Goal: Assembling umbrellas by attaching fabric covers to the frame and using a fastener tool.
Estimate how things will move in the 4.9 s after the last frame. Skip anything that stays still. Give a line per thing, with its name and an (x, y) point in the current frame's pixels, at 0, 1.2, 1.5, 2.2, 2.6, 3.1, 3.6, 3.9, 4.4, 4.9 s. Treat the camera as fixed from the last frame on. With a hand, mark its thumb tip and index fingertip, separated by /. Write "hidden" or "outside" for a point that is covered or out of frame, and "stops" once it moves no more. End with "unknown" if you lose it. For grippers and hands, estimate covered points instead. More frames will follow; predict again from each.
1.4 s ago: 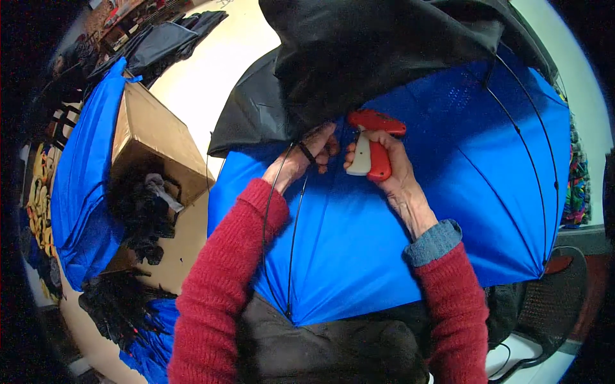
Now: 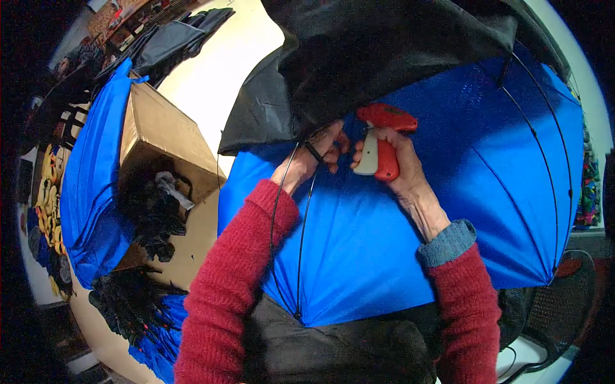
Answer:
blue umbrella with black outer cover: (413, 144) (431, 131) (422, 134) (424, 134) (425, 136) (428, 142) (442, 109) (444, 116) (462, 137) (433, 131)
red and white tagging gun: (384, 136) (398, 210) (382, 218) (371, 220) (364, 218) (359, 216) (521, 340) (410, 278) (337, 285) (353, 275)
left hand: (341, 125)/(342, 109) (314, 146)/(337, 152) (326, 196)/(335, 211) (323, 190)/(328, 210) (322, 194)/(322, 216) (325, 197)/(324, 218) (250, 124)/(252, 140) (184, 92)/(190, 95) outside (310, 80)/(317, 89)
right hand: (378, 131)/(366, 133) (388, 208)/(377, 201) (370, 221)/(363, 215) (358, 226)/(349, 217) (354, 225)/(342, 220) (344, 223)/(338, 222) (507, 361)/(471, 339) (395, 302)/(378, 278) (324, 298)/(314, 283) (339, 290)/(330, 278)

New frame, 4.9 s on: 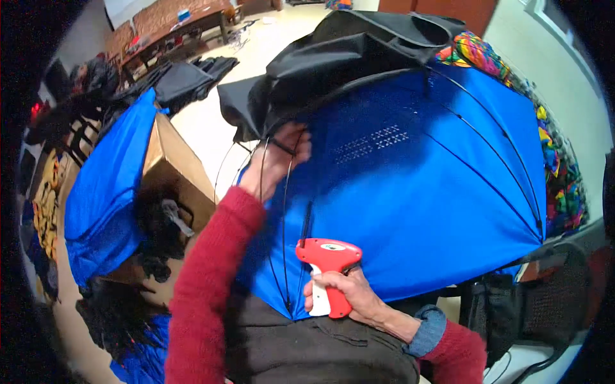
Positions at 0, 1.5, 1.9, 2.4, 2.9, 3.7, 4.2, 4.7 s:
blue umbrella with black outer cover: (389, 158) (371, 165) (376, 169) (377, 170) (380, 166) (386, 164) (381, 162) (386, 161)
red and white tagging gun: (329, 269) (360, 174) (360, 172) (354, 171) (354, 161) (351, 228) (345, 230) (337, 227)
left hand: (298, 125)/(303, 132) (330, 156)/(337, 173) (331, 163)/(335, 156) (328, 162)/(331, 154) (324, 151)/(329, 157) (306, 211)/(313, 226) (306, 214)/(309, 231) (307, 218)/(309, 234)
right hand: (317, 279)/(311, 273) (353, 169)/(348, 170) (355, 167)/(347, 167) (348, 164)/(341, 165) (344, 161)/(340, 163) (339, 230)/(336, 229) (336, 232)/(325, 235) (329, 233)/(321, 235)

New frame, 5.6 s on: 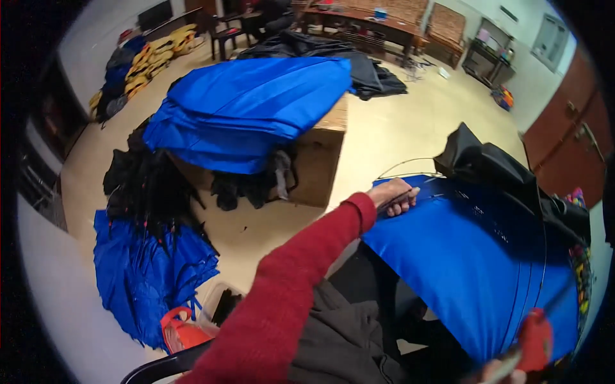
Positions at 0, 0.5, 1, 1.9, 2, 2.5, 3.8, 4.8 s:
blue umbrella with black outer cover: (480, 240) (424, 233) (424, 233) (424, 233) (424, 233) (424, 233) (424, 233) (469, 267)
red and white tagging gun: (531, 344) (460, 320) (451, 312) stops
left hand: (420, 192)/(410, 205) (336, 198)/(336, 203) (288, 249)/(286, 254) (292, 262)/(288, 261) (300, 234)/(299, 236) outside (406, 235)/(412, 230) (466, 232)/(462, 236)
right hand: (515, 373)/(500, 355) (445, 330)/(443, 323) (435, 317)/(435, 314) (436, 315)/(435, 314) (437, 318)/(432, 312) (438, 309)/(432, 303) stops

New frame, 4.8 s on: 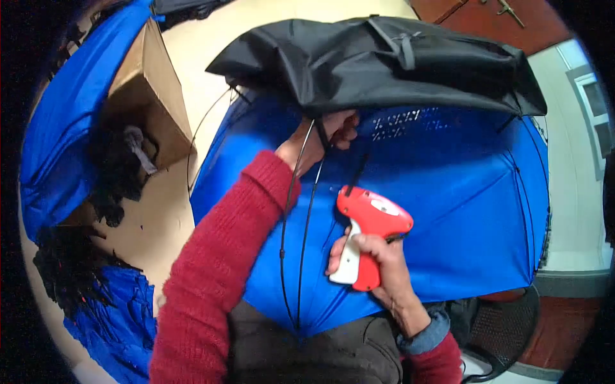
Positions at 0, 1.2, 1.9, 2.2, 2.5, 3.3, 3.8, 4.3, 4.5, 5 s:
blue umbrella with black outer cover: (380, 154) (374, 164) (371, 171) (368, 173) (370, 173) (405, 148) (408, 147) (405, 151) stops
red and white tagging gun: (370, 228) (390, 141) (390, 147) (392, 149) (384, 146) (396, 155) (373, 219) (358, 219) (367, 223) (361, 225)
left hand: (355, 110)/(353, 117) (354, 122)/(355, 131) (358, 122)/(361, 131) (358, 125)/(358, 135) (354, 121)/(356, 138) (349, 106)/(354, 116) (315, 180)/(319, 193) (315, 181)/(318, 196) (315, 186)/(320, 203) (317, 188)/(316, 208)
right hand: (359, 236)/(348, 232) (379, 134)/(374, 132) (384, 141)/(376, 140) (390, 142)/(378, 139) (384, 137)/(370, 135) (389, 152)/(379, 151) (362, 225)/(353, 213) (347, 222)/(339, 214) (352, 224)/(344, 217) (348, 227)/(340, 223)

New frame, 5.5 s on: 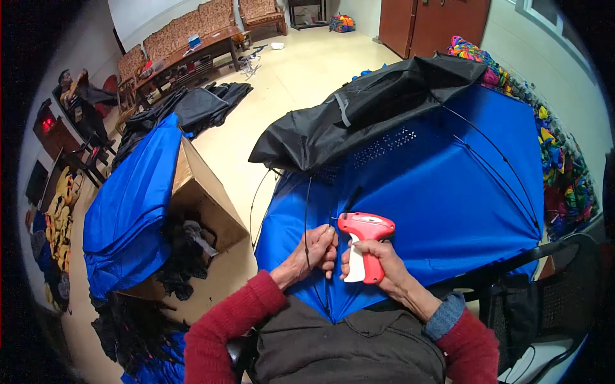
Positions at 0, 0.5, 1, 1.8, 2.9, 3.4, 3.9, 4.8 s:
blue umbrella with black outer cover: (399, 178) (405, 180) (388, 170) (420, 165) (422, 179) (396, 160) (409, 128) (390, 94)
red and white tagging gun: (364, 239) (362, 238) (390, 251) (339, 278) (399, 278) (497, 291) (501, 327) hidden
left hand: (333, 227)/(335, 245) (335, 229)/(335, 246) (305, 205)/(300, 222) (366, 158)/(368, 126) (282, 214)/(291, 216) (260, 208)/(270, 205) (308, 87)/(323, 100) (323, 5)/(332, 22)
right hand: (359, 244)/(349, 246) (354, 245)/(348, 245) (394, 255)/(377, 253) (335, 292)/(324, 280) (397, 305)/(390, 301) (488, 302)/(495, 292) (494, 336)/(501, 329) (465, 260)/(466, 249)

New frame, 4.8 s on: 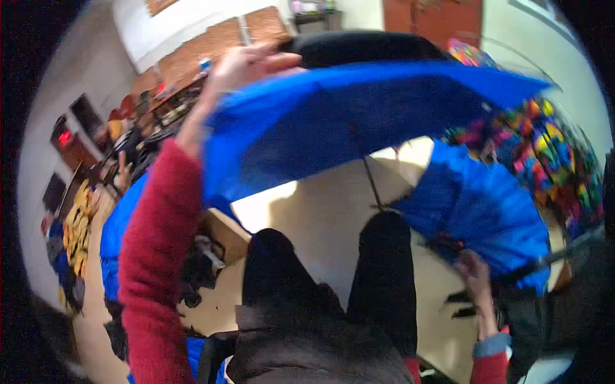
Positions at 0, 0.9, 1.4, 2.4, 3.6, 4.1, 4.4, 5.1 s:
blue umbrella with black outer cover: (346, 110) (301, 77) (302, 108) (311, 51) outside outside (327, 50) (310, 237)
left hand: (266, 42)/(285, 52) (139, 160)/(151, 167) (280, 258)/(282, 266) (322, 148)/(340, 165) outside outside (293, 69)/(312, 86) (328, 279)/(332, 255)
right hand: (459, 273)/(460, 262) (378, 194)/(386, 203) (350, 153)/(340, 158) (327, 285)/(339, 298) (317, 340)/(318, 340) (309, 345)/(310, 346) (316, 332)/(316, 338) (335, 302)/(346, 315)

